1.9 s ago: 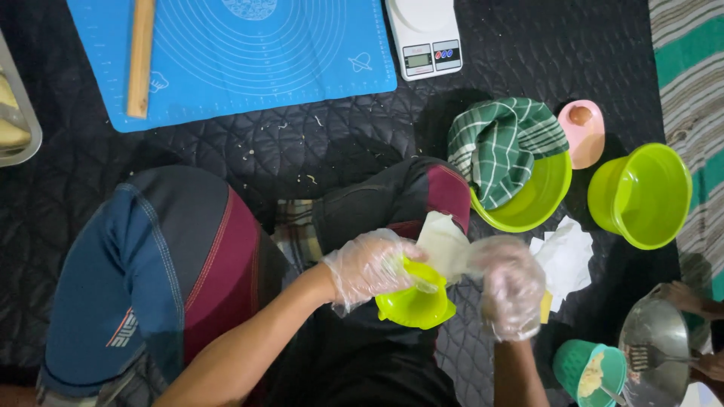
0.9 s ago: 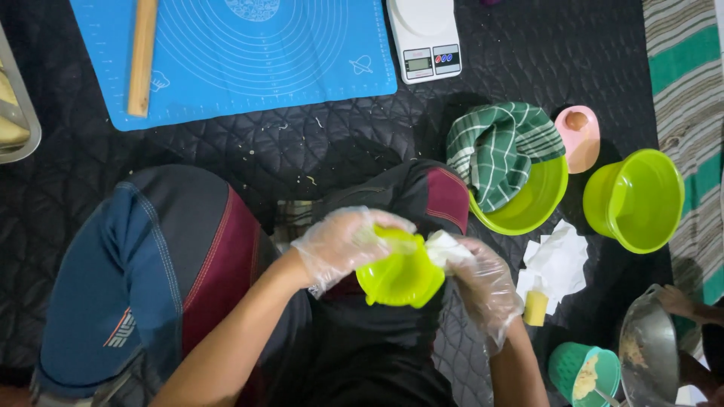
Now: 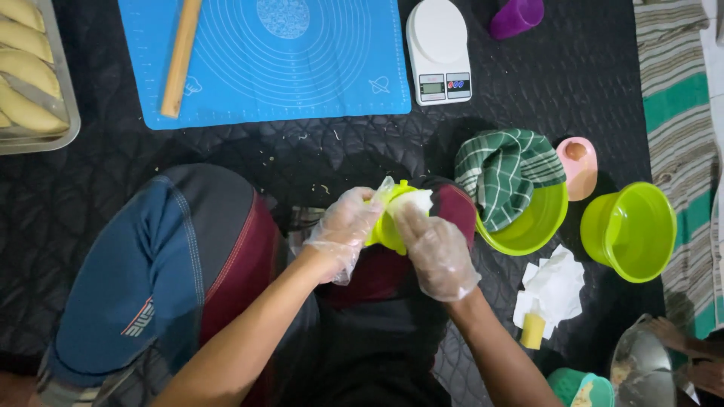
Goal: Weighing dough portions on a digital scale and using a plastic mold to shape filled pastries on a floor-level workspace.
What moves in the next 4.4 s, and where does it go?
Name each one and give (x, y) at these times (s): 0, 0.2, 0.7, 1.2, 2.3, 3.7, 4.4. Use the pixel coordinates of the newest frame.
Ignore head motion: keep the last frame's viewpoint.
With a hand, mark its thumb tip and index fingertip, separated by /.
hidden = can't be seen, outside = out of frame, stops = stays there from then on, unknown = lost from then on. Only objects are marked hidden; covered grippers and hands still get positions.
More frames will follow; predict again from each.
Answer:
lime green plastic pastry mold: (393, 217) (397, 214) (397, 206) (396, 203) (394, 203) (382, 218) (382, 219)
white wiping tissue: (412, 203) (415, 210) (407, 222) (397, 220) (419, 206) (405, 195) (405, 192)
left hand: (385, 197)/(384, 197) (388, 201)/(385, 197) (384, 197)/(382, 194) (377, 196)/(378, 189) (381, 197)/(377, 188) (371, 188)/(367, 185) (368, 190)/(363, 184)
right hand: (416, 231)/(398, 213) (408, 229)/(397, 211) (415, 231)/(408, 211) (390, 230)/(388, 225) (418, 221)/(394, 217) (410, 214)/(390, 201) (419, 193)/(408, 199)

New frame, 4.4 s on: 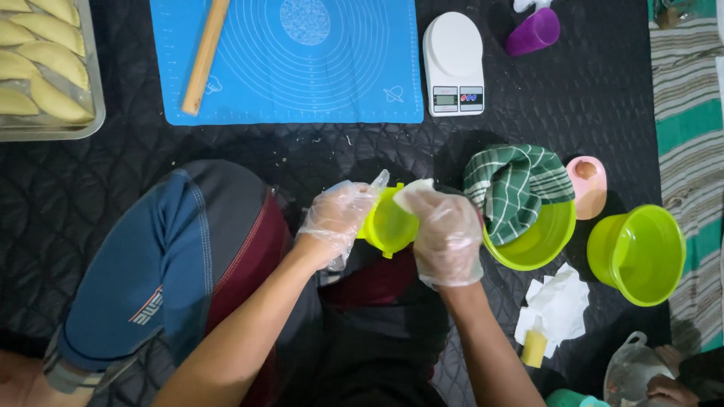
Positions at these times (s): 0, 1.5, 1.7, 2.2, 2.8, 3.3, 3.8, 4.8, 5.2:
lime green plastic pastry mold: (389, 220) (378, 207) (378, 204) (376, 157) (398, 40) outside stops
white wiping tissue: (413, 194) (380, 230) (376, 229) (445, 201) (439, 190) (436, 190) (445, 191) (377, 210) (480, 157)
wooden rolling pin: (206, 50) (206, 50) (206, 50) (206, 50) (206, 50) (206, 50) (229, 31) (396, 190) (410, 213)
left hand: (376, 193)/(371, 188) (362, 187)/(360, 181) (361, 186)/(359, 181) (363, 131)/(354, 137) (383, 47)/(388, 44) (359, 50)/(349, 45) (238, 68)/(217, 81) (363, 252)/(358, 247) (379, 263)/(367, 266)
right hand: (426, 196)/(416, 201) (389, 230)/(368, 229) (387, 230)/(367, 227) (462, 218)/(447, 201) (457, 208)/(448, 191) (454, 204)/(448, 187) (452, 207)/(445, 189) (380, 238)/(364, 221) (489, 175)/(479, 153)

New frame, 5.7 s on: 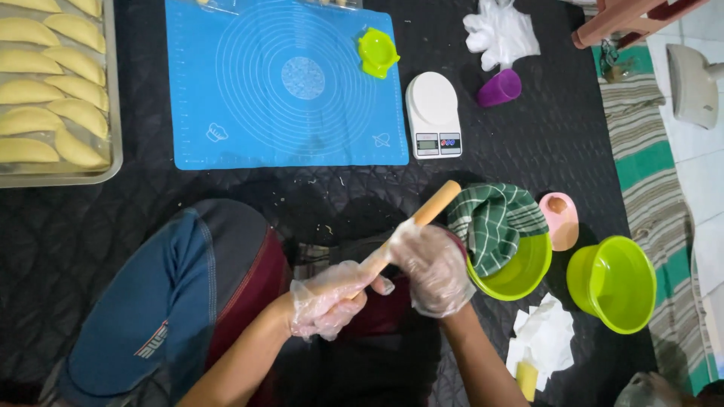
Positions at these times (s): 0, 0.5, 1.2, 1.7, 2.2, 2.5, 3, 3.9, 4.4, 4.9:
white wiping tissue: (402, 235) (440, 219) (463, 217) (461, 237) (384, 229) (347, 245) (340, 317) (371, 285) (347, 343) (375, 354)
wooden rolling pin: (396, 244) (398, 236) (400, 244) (398, 254) (399, 216) (349, 229) (281, 233) (288, 242) (265, 251) (285, 255)
left hand: (368, 263)/(379, 293) (366, 266)/(361, 258) (349, 242)/(349, 258) (345, 246)/(343, 253) (380, 254)/(381, 253) (315, 228)/(359, 234) (286, 213)/(283, 205) (246, 217)/(290, 238) (211, 226)/(261, 229) (259, 215)/(279, 213)
right hand: (400, 258)/(394, 244) (461, 223)/(450, 215) (479, 228)/(454, 215) (479, 241)/(451, 240) (393, 231)/(384, 212) (345, 249)/(337, 244) (353, 324)/(335, 316) (380, 296)/(369, 293) (358, 329)/(340, 329) (390, 344)/(382, 340)

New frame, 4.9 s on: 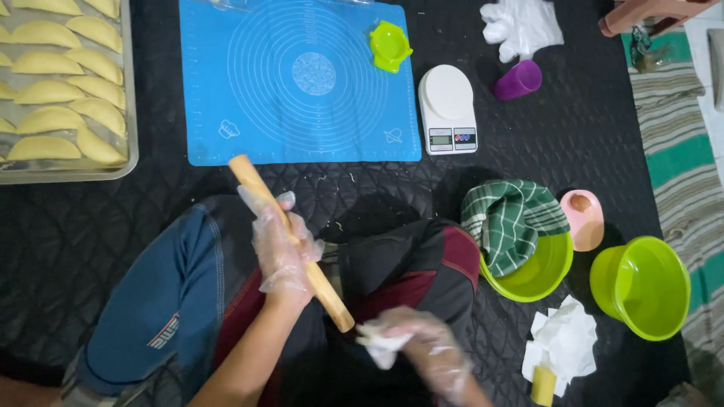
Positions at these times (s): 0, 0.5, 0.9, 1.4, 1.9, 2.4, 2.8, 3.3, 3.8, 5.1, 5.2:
white wiping tissue: (381, 344) (490, 313) hidden hidden hidden hidden hidden hidden hidden (477, 293) (477, 293)
wooden rolling pin: (292, 243) (307, 234) (311, 234) (351, 225) (371, 209) (424, 110) (418, 102) (416, 103) (418, 111) (409, 105) (409, 105)
left hand: (265, 203)/(286, 201) (294, 197)/(300, 193) (299, 196)/(304, 195) (343, 184)/(348, 188) (257, 119)/(262, 106) (280, 107)/(287, 114) (289, 114)/(298, 119) (288, 116)/(300, 124) (293, 120)/(300, 127) (360, 211)/(373, 213) (348, 192)/(362, 212)
right hand: (397, 335)/(388, 330) (500, 328)/(497, 311) (473, 329)/(462, 311) (420, 279)/(417, 252) (403, 252)/(395, 259) (406, 135)/(420, 151) (408, 128)/(422, 135) (414, 131)/(424, 135) (430, 139)/(432, 137) (509, 254)/(512, 267) (495, 248)/(500, 268)

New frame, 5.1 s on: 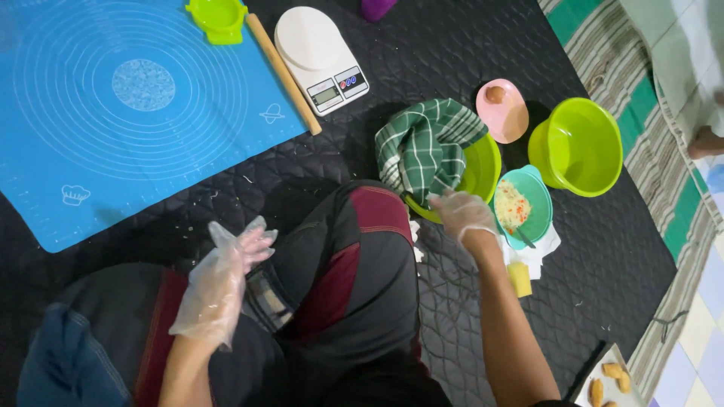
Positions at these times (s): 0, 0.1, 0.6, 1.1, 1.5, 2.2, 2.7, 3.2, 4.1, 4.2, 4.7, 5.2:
left hand: (235, 246)/(264, 230) (214, 228)/(258, 228) (223, 234)/(241, 216) (234, 245)/(244, 221) (217, 209)/(239, 210) (220, 207)/(246, 209) (218, 218)/(238, 219) (237, 253)/(256, 230) (285, 221)/(274, 203) (340, 215)/(326, 203) (419, 200)/(418, 196) (419, 204)/(421, 196)
right hand: (434, 197)/(444, 205) (421, 195)/(435, 210) (489, 114)/(492, 121) (394, 113)/(390, 98) (338, 110)/(341, 84) (334, 123)/(333, 86) (338, 146)/(334, 138) (433, 172)/(423, 168) (423, 190)/(422, 195) (424, 192)/(423, 194) (428, 198)/(430, 197) (431, 205)/(433, 205)

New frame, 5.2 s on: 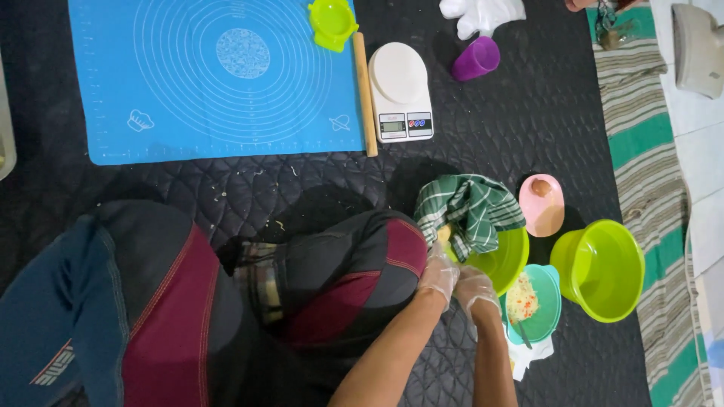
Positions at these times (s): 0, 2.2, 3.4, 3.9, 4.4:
left hand: (442, 267)/(445, 260) (460, 284)/(454, 286) (480, 289)/(463, 275) (455, 272)/(448, 277) (446, 251)/(449, 238)
right hand: (453, 273)/(454, 274) (417, 66)/(413, 68) (518, 230)/(488, 203) (470, 238)/(470, 232) (436, 244)/(439, 245)

